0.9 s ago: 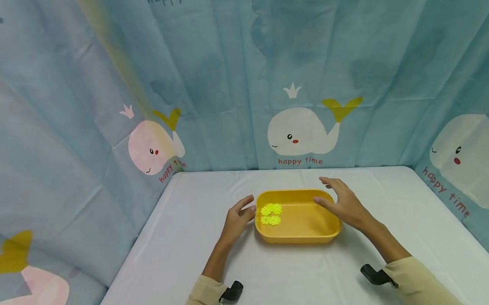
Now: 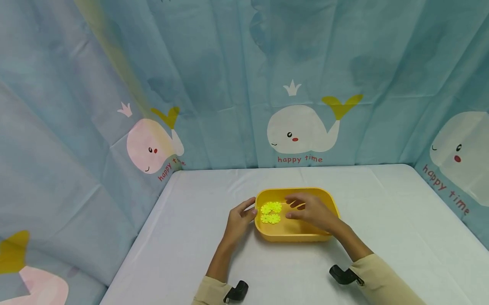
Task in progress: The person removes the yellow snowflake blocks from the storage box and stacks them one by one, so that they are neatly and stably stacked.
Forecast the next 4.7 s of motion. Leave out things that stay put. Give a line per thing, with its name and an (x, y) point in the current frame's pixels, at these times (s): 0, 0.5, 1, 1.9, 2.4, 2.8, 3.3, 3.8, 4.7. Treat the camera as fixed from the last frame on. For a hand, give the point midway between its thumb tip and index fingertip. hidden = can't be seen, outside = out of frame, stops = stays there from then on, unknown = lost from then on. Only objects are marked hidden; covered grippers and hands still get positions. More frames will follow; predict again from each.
yellow snowflake block: (274, 218) (274, 218) (274, 218) (273, 218) (272, 218) (272, 218) (276, 214) (289, 206) (334, 196)
right hand: (281, 208) (271, 216) (268, 219) (267, 222) (267, 222) (267, 223) (271, 217) (286, 209) (331, 197)

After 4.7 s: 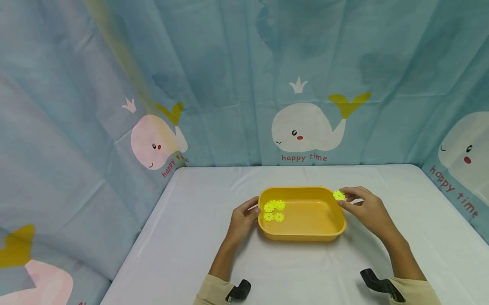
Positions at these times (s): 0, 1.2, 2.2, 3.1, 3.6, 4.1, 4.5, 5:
yellow snowflake block: (339, 196) (359, 211) (359, 215) stops
right hand: (336, 197) (358, 214) (358, 218) (354, 205) (345, 193) (322, 195) (302, 204) (287, 211)

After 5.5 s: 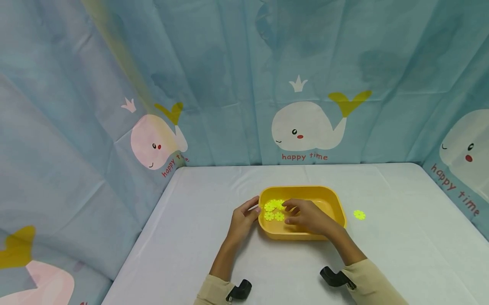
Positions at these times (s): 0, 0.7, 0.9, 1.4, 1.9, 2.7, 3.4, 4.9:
yellow snowflake block: (280, 217) (280, 217) (279, 217) (280, 218) (280, 219) (290, 216) (310, 206) (346, 200)
right hand: (280, 216) (274, 218) (274, 219) (275, 221) (276, 222) (289, 216) (309, 205) (348, 198)

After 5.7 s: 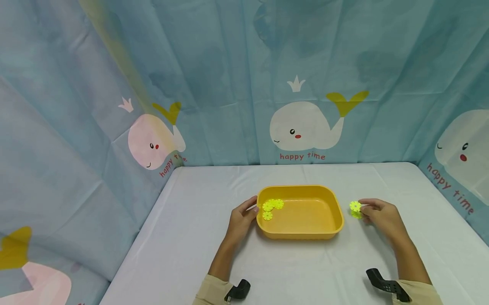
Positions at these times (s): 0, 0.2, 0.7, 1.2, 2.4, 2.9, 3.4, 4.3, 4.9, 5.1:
right hand: (359, 206) (361, 208) (362, 212) (364, 212) (344, 194) (315, 197) (295, 201) (277, 205) (275, 206) (275, 208)

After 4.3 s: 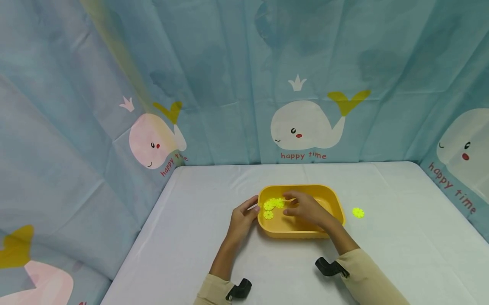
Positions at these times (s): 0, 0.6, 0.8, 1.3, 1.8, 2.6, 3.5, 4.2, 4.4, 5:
yellow snowflake block: (279, 203) (279, 203) (279, 205) (279, 207) (278, 208) (279, 208) (294, 202) (320, 197) (327, 197) (346, 198)
right hand: (279, 205) (276, 206) (276, 207) (275, 211) (275, 211) (275, 212) (290, 205) (317, 201) (323, 199) (342, 200)

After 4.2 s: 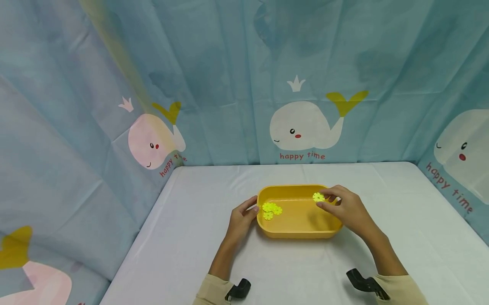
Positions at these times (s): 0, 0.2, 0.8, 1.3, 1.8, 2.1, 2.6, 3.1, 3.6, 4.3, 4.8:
yellow snowflake block: (319, 197) (326, 197) (344, 198) (357, 199) (358, 207) (357, 208) (357, 211) stops
right hand: (316, 201) (322, 199) (341, 200) (353, 202) (357, 209) (356, 212) (356, 215) (357, 215) (357, 216) (350, 197) (322, 193)

